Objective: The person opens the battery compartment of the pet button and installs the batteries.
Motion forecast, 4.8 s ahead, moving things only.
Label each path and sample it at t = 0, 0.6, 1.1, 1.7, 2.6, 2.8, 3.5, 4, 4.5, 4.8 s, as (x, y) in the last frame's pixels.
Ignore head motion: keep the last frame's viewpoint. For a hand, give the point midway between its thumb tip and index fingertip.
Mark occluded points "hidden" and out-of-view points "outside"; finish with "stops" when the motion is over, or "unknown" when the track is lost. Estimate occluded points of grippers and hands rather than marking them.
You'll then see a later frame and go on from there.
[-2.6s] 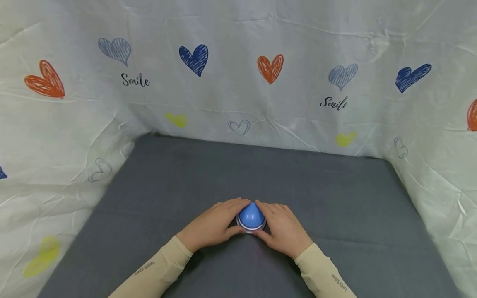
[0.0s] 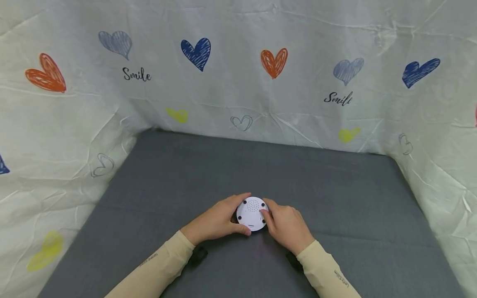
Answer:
right hand: (248, 204) (242, 204) (238, 212) (238, 213) (236, 215) (236, 215) (237, 214) (238, 214) (237, 217) (240, 219)

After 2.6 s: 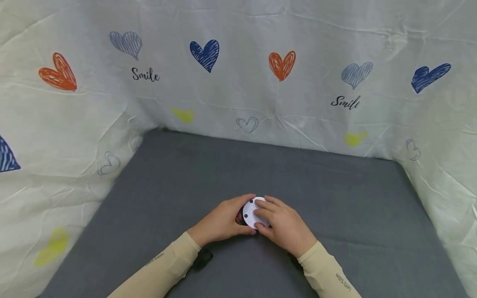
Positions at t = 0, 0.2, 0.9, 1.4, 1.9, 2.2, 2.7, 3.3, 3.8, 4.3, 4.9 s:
white battery cover: (253, 219) (253, 219) (254, 218) (255, 218) (257, 216) (257, 214) (258, 212) (278, 211) (316, 221) (319, 224) (319, 224)
right hand: (240, 216) (241, 216) (242, 215) (242, 215) (242, 219) (245, 220) (245, 218) (265, 213) (302, 225) (293, 222) (282, 215)

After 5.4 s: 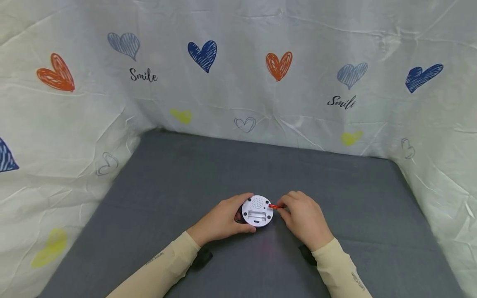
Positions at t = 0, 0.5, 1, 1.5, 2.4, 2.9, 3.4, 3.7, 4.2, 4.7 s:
orange and black battery: (276, 206) (258, 214) stops
right hand: (263, 208) (248, 213) (251, 207) (252, 204) (250, 205) (249, 206) (247, 206) (249, 205) (267, 215) (272, 218)

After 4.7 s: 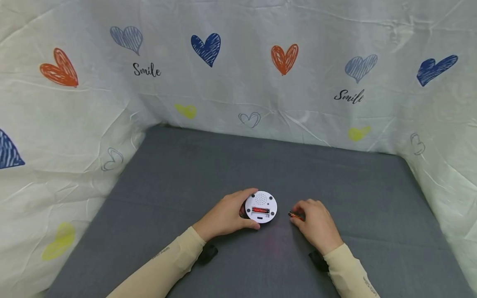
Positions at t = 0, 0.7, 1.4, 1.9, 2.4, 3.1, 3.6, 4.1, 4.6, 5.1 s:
orange and black battery: (295, 216) (284, 204) (255, 212) (256, 214) (262, 214) stops
right hand: (276, 214) (267, 205) (240, 212) (241, 214) (247, 201) (250, 206) (251, 207) (261, 201) (301, 219) (300, 218)

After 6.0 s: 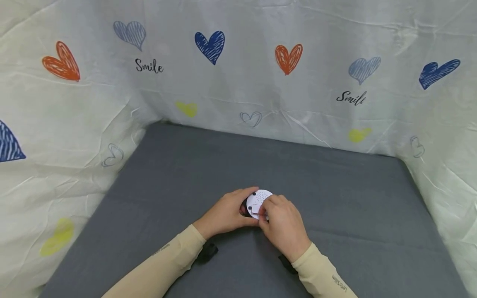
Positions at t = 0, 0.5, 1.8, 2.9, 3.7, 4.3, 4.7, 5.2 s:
left hand: (246, 202) (246, 202) (247, 201) (244, 202) (244, 202) (243, 201) (244, 198) (241, 193)
right hand: (248, 213) (249, 213) (250, 211) (255, 199) stops

